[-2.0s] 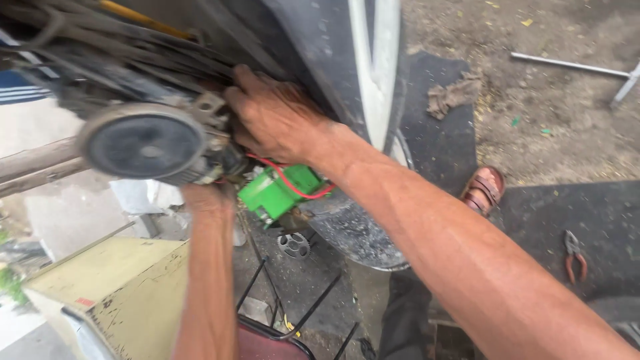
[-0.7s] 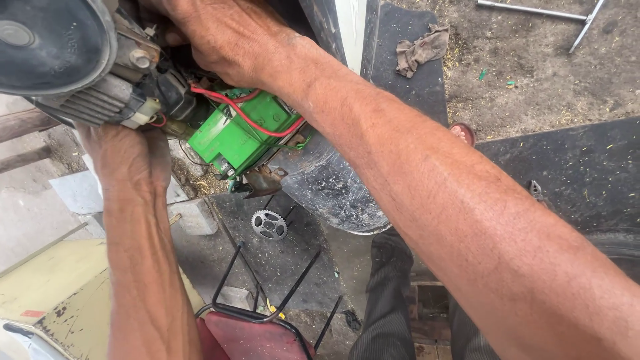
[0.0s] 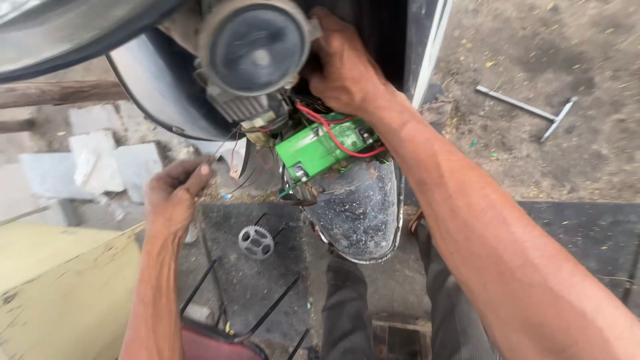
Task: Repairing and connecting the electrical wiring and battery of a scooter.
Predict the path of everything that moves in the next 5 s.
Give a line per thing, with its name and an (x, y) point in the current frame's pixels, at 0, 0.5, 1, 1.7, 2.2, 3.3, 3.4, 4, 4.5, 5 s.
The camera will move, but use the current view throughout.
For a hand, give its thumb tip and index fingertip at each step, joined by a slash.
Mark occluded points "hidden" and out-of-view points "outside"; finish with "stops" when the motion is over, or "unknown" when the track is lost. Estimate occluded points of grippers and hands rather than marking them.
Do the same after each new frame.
thin green wire: (226, 143) (235, 168) (289, 225) (271, 210) (227, 163) (168, 176) (164, 181) (233, 180) (276, 179) (230, 173)
left hand: (209, 168)/(210, 159) (205, 219)/(211, 212) (281, 294)/(284, 295) (287, 267)/(295, 266) (225, 176)/(232, 182) (221, 130)/(229, 131) (226, 128)/(232, 116) (275, 65)/(281, 42) (310, 53)/(324, 49) (269, 62)/(287, 63)
right hand: (306, 64)/(286, 42) (365, 20)/(362, 4) (310, 311)/(313, 294) (288, 286)/(291, 276) (210, 291)/(216, 294) (109, 242)/(113, 249) (108, 243)/(111, 250) (142, 266)/(147, 271) (149, 268)/(156, 273) (163, 265)/(175, 267)

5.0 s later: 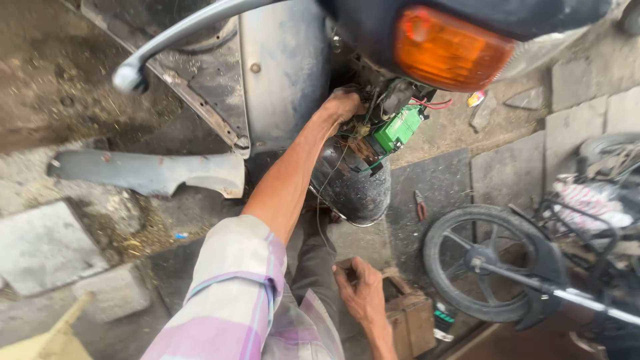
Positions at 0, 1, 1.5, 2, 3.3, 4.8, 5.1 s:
thin green wire: (322, 190) (357, 125) (373, 110) (377, 115) (348, 152) (352, 141) (351, 143)
thin red wire: (350, 134) (350, 134) (350, 134) (350, 134) (350, 134) (357, 142) (354, 153)
left hand: (364, 105)/(372, 105) (377, 85)/(381, 93) (378, 86)/(383, 98) (377, 97)/(373, 82) (358, 154)/(360, 156) (341, 193)/(344, 185) (340, 196)/(342, 189)
right hand: (336, 267)/(344, 265) (375, 119)/(393, 96) (396, 109)/(397, 109) (400, 110)/(398, 112) (324, 194)/(320, 195) (367, 150)/(364, 148) (367, 160)/(368, 157)

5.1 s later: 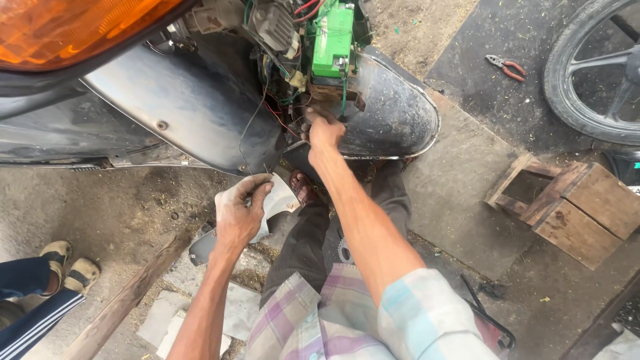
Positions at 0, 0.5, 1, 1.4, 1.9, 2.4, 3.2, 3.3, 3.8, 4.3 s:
thin green wire: (246, 128) (238, 115) (237, 108) (242, 106) (257, 106) (257, 106) (263, 109) (266, 108) (269, 117) (269, 117)
thin red wire: (284, 122) (292, 124) (299, 121) (296, 118) (293, 123) (292, 122) (294, 127) (295, 125) (286, 134) (285, 135)
left hand: (270, 184)/(268, 175) (288, 148)/(288, 135) (296, 132)/(299, 122) (297, 136)/(298, 129) (289, 139)/(292, 136) (288, 139)/(292, 135) (290, 144)/(293, 136) (289, 140)/(289, 129) (163, 42)/(116, 38) (168, 39)/(159, 33)
right hand: (309, 113)/(310, 109) (309, 155)/(312, 149) (309, 148)/(313, 142) (302, 143)/(310, 138) (302, 145)/(304, 141) (302, 140)/(300, 145) (300, 144)/(295, 153) (302, 141)/(297, 147) (316, 118)/(313, 127) (310, 125)/(311, 123)

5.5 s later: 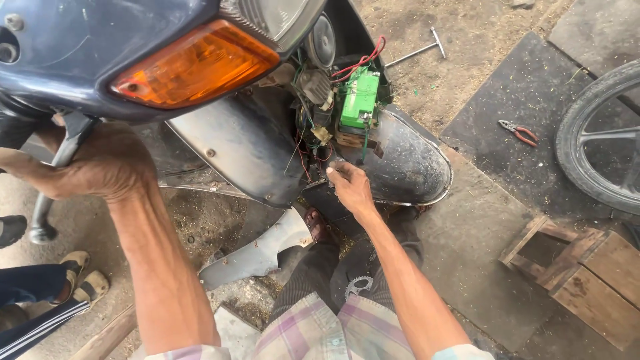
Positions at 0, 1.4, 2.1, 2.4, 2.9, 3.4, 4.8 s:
silver brake lever: (58, 168) (72, 183) (72, 183) (72, 183) (72, 183) (54, 182) (66, 174)
left hand: (20, 166)/(3, 97) (224, 99)/(222, 91) (229, 97)/(226, 91) (229, 91)/(223, 89) (76, 199)/(92, 143) outside/(3, 118) (11, 184)/(1, 137)

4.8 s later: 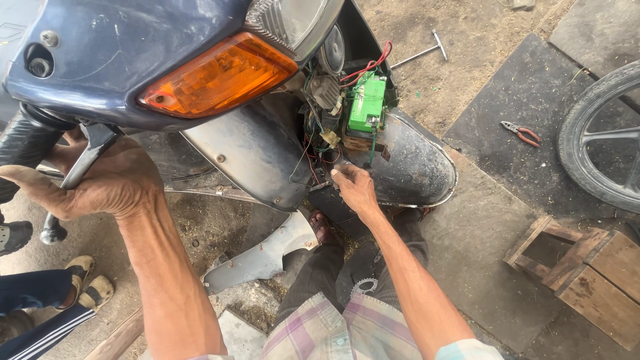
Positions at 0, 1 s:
left hand: (25, 184)/(14, 138) (41, 192)/(25, 132)

